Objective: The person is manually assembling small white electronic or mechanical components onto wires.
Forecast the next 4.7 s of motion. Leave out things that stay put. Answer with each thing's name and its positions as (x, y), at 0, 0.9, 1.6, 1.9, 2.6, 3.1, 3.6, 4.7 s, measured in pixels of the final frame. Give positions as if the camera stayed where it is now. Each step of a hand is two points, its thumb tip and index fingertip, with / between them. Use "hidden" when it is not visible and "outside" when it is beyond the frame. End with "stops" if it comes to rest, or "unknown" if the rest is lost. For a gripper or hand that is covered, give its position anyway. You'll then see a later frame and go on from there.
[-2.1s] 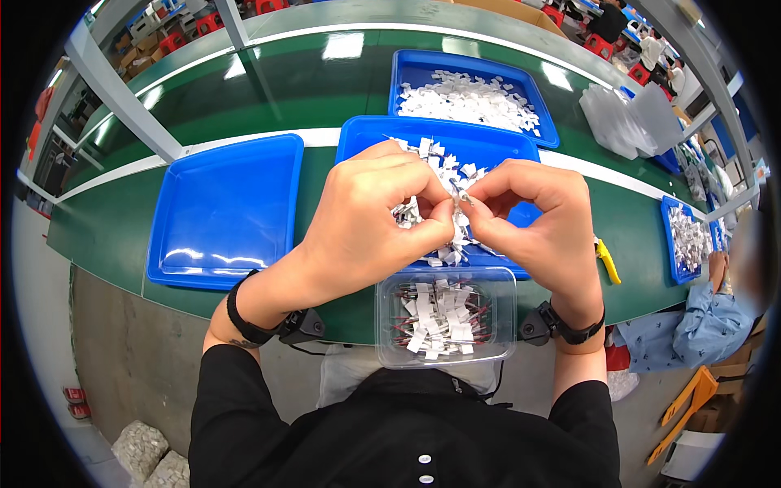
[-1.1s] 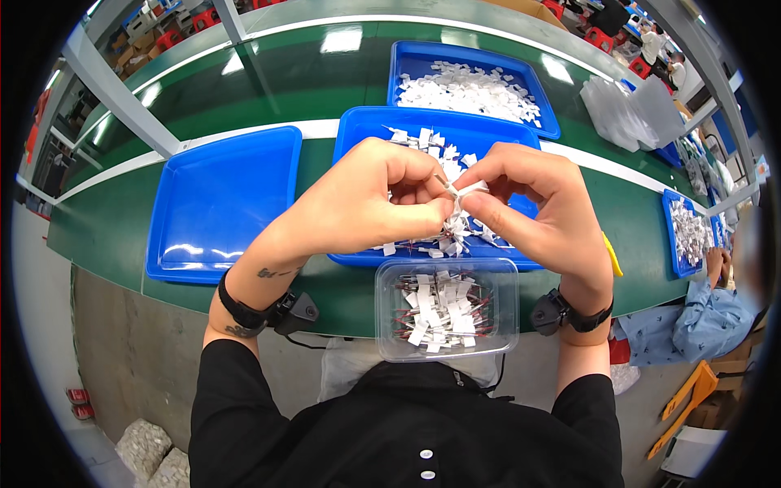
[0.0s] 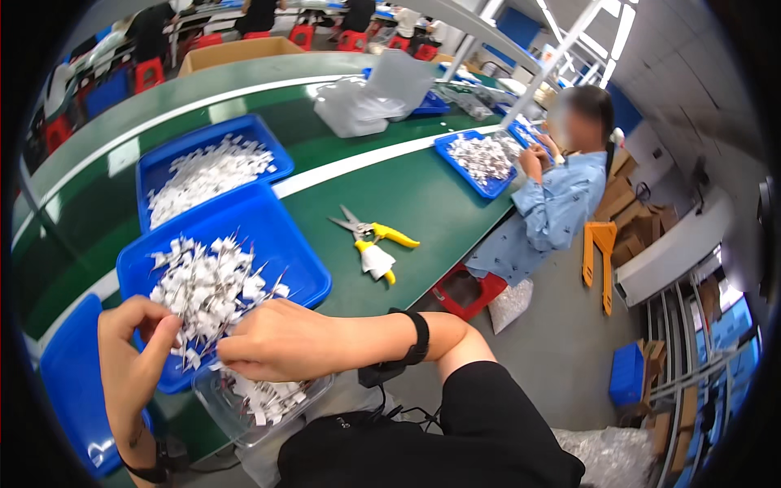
wire component with white tabs: hidden (177, 283) (183, 280) (183, 271) (191, 281) (214, 288) (252, 373) hidden
left hand: (173, 321)/(170, 330) (175, 299)/(172, 279) (180, 302)/(167, 288) (169, 291)/(158, 286) (182, 305)/(180, 300) (190, 302)/(189, 292) (187, 285)/(182, 276) (179, 290)/(179, 280)
right hand: (246, 365)/(251, 355) (182, 288)/(176, 256) (183, 290)/(186, 291) (187, 283)/(191, 280) (195, 291)/(201, 283) (225, 326)/(229, 306) (256, 359)/(254, 353) (190, 283)/(192, 280)

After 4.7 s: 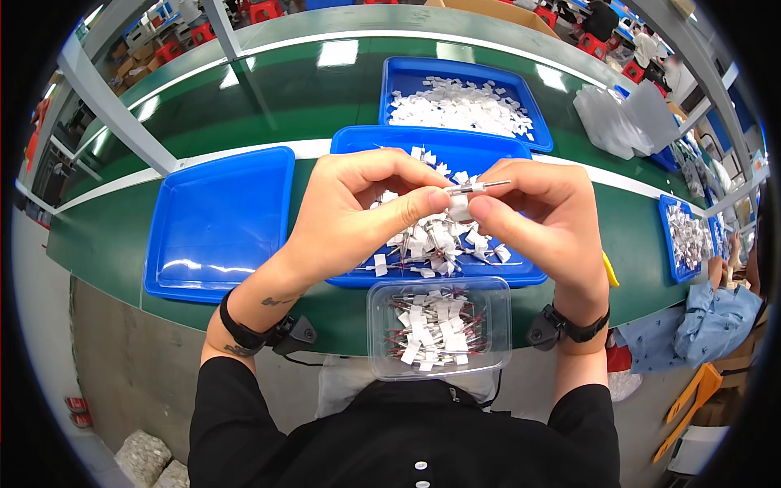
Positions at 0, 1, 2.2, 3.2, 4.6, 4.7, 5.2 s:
wire component with white tabs: (465, 192) (471, 209) (457, 216) (412, 297) hidden hidden hidden
wire component with white tabs: hidden hidden hidden hidden (475, 190) (469, 180) (457, 191)
left hand: (439, 205)/(440, 195) (447, 211)/(448, 195) (434, 227)/(433, 219) (426, 209)/(425, 190) (438, 210)/(446, 183) (441, 219)/(446, 186) (418, 193)/(431, 180)
right hand: (471, 208)/(468, 205) (472, 221)/(468, 214) (459, 226)/(466, 221) (450, 310)/(434, 299) (489, 212)/(495, 198) (481, 202)/(486, 186) (483, 186)/(473, 198)

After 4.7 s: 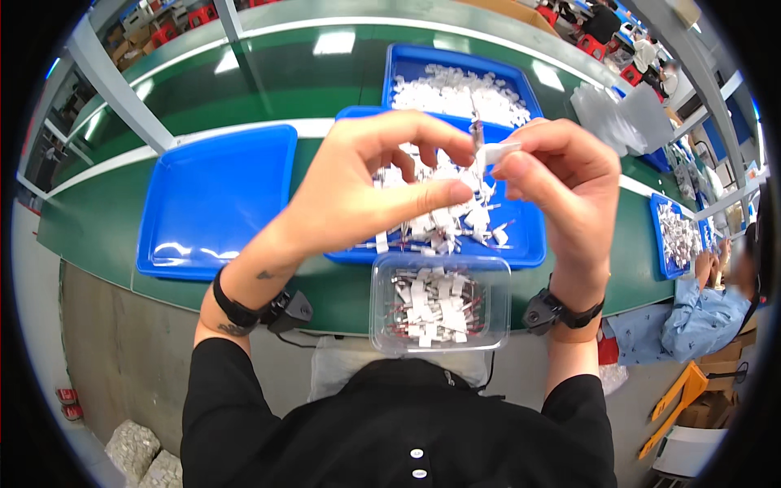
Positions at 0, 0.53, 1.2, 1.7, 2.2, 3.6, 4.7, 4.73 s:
wire component with white tabs: (483, 151) (471, 162) (475, 165) (471, 157) (445, 179) hidden hidden hidden
left hand: (455, 188)/(460, 158) (431, 164)/(448, 149) (447, 180)/(459, 156) (432, 166)/(435, 148) (431, 185)/(435, 177) (410, 189)/(416, 173) (446, 169)/(441, 180) (446, 172)/(441, 182)
right hand: (495, 172)/(500, 157) (497, 158)/(486, 169) (487, 174)/(480, 169) (472, 169)/(473, 169) (455, 184)/(461, 182) (440, 294)/(451, 277) (486, 166)/(480, 161) (482, 167)/(474, 163)

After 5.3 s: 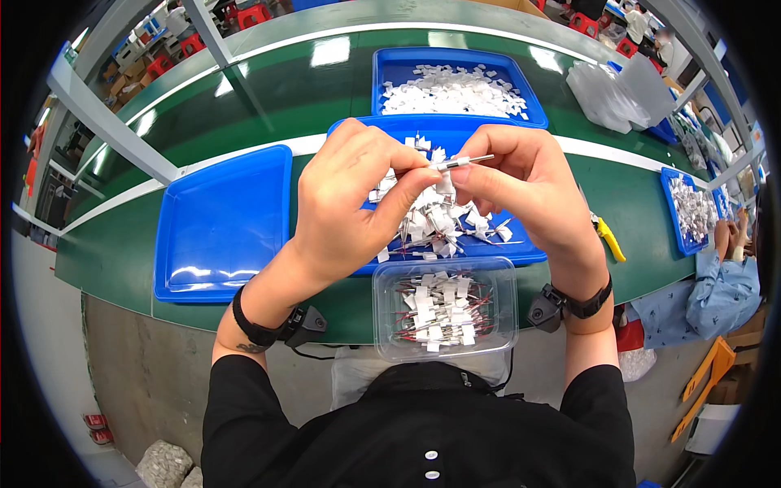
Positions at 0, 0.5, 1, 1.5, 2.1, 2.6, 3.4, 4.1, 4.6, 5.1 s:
wire component with white tabs: (450, 166) (442, 169) (442, 196) (445, 236) hidden hidden hidden hidden hidden hidden
left hand: (428, 173)/(413, 169) (425, 190)/(424, 181) (421, 206)/(416, 203) (424, 253)/(422, 246) (409, 201)/(426, 181) (428, 190)/(439, 178) (446, 159)/(457, 138) (453, 162)/(453, 147) (444, 171)/(442, 165) (449, 167)/(447, 171)
right hand: (453, 177)/(451, 176) (446, 185)/(454, 184) (449, 206)/(459, 203) (445, 276)/(459, 254) (463, 293)/(467, 286) (474, 272)/(464, 269) (472, 153)/(466, 155) (473, 150)/(475, 150) (467, 166)/(470, 163) (471, 159)/(476, 158)

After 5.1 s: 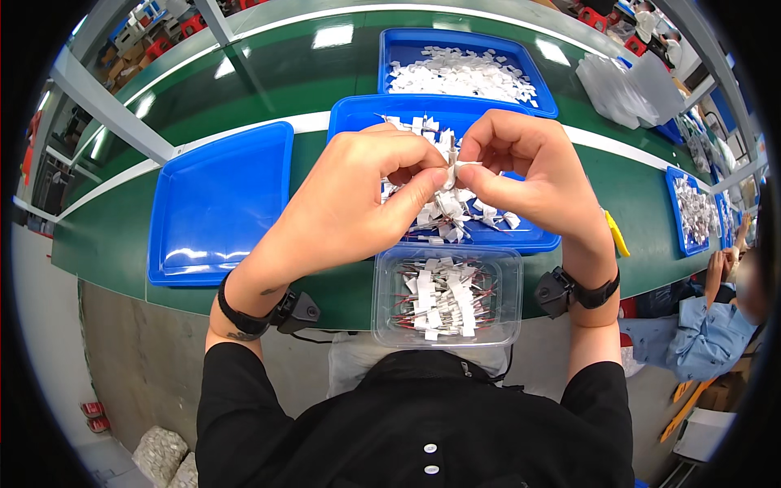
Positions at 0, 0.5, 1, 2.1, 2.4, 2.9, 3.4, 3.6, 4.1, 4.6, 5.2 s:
wire component with white tabs: (453, 168) (452, 185) hidden hidden hidden hidden hidden hidden hidden hidden hidden
wire component with white tabs: hidden hidden hidden (438, 279) (439, 282) (437, 282) (430, 302) (437, 314) (447, 316) hidden hidden
left hand: (434, 179)/(433, 182) (430, 187)/(426, 192) (403, 181)/(405, 179) (426, 285)/(435, 271) (426, 284)/(435, 272) (426, 284)/(427, 271) (423, 310)/(423, 299) (425, 317)/(423, 311) (435, 328)/(429, 322) (398, 272)/(407, 256) (404, 294)/(390, 291)
right hand: (459, 172)/(466, 169) (460, 177)/(461, 173) (456, 283)/(463, 271) (447, 280)/(442, 277) (444, 287)/(441, 282) (440, 291)/(443, 287) (435, 307)/(440, 301) (442, 314)/(446, 308) (436, 327)/(441, 318) (436, 323)/(435, 307) (443, 305)/(443, 301)

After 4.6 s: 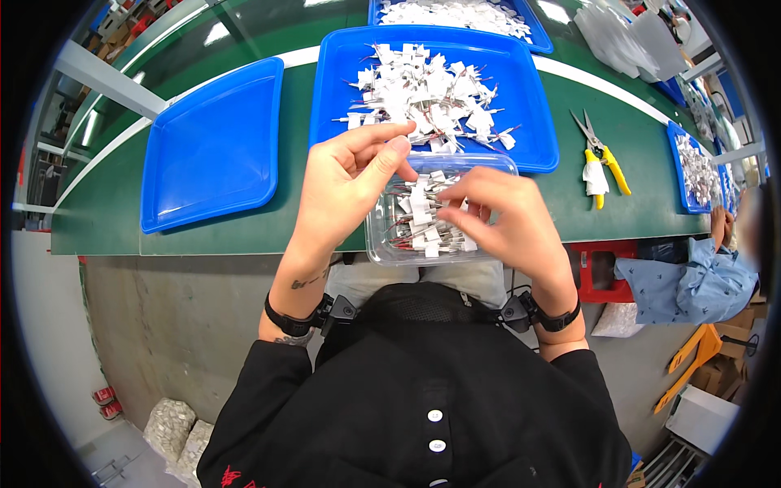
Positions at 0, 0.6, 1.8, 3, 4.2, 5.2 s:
wire component with white tabs: hidden hidden (432, 190) (446, 200) (440, 203) (437, 225)
left hand: (405, 146)/(415, 138) (413, 166)/(397, 165) (413, 190)/(410, 181) (431, 206)/(430, 188) (426, 208)/(426, 200) (422, 229)/(423, 221)
right hand: (446, 215)/(445, 197) (453, 192)/(453, 188) (455, 195)/(461, 181) (453, 204)/(444, 208) (443, 204)/(456, 201) (448, 217)/(454, 214)

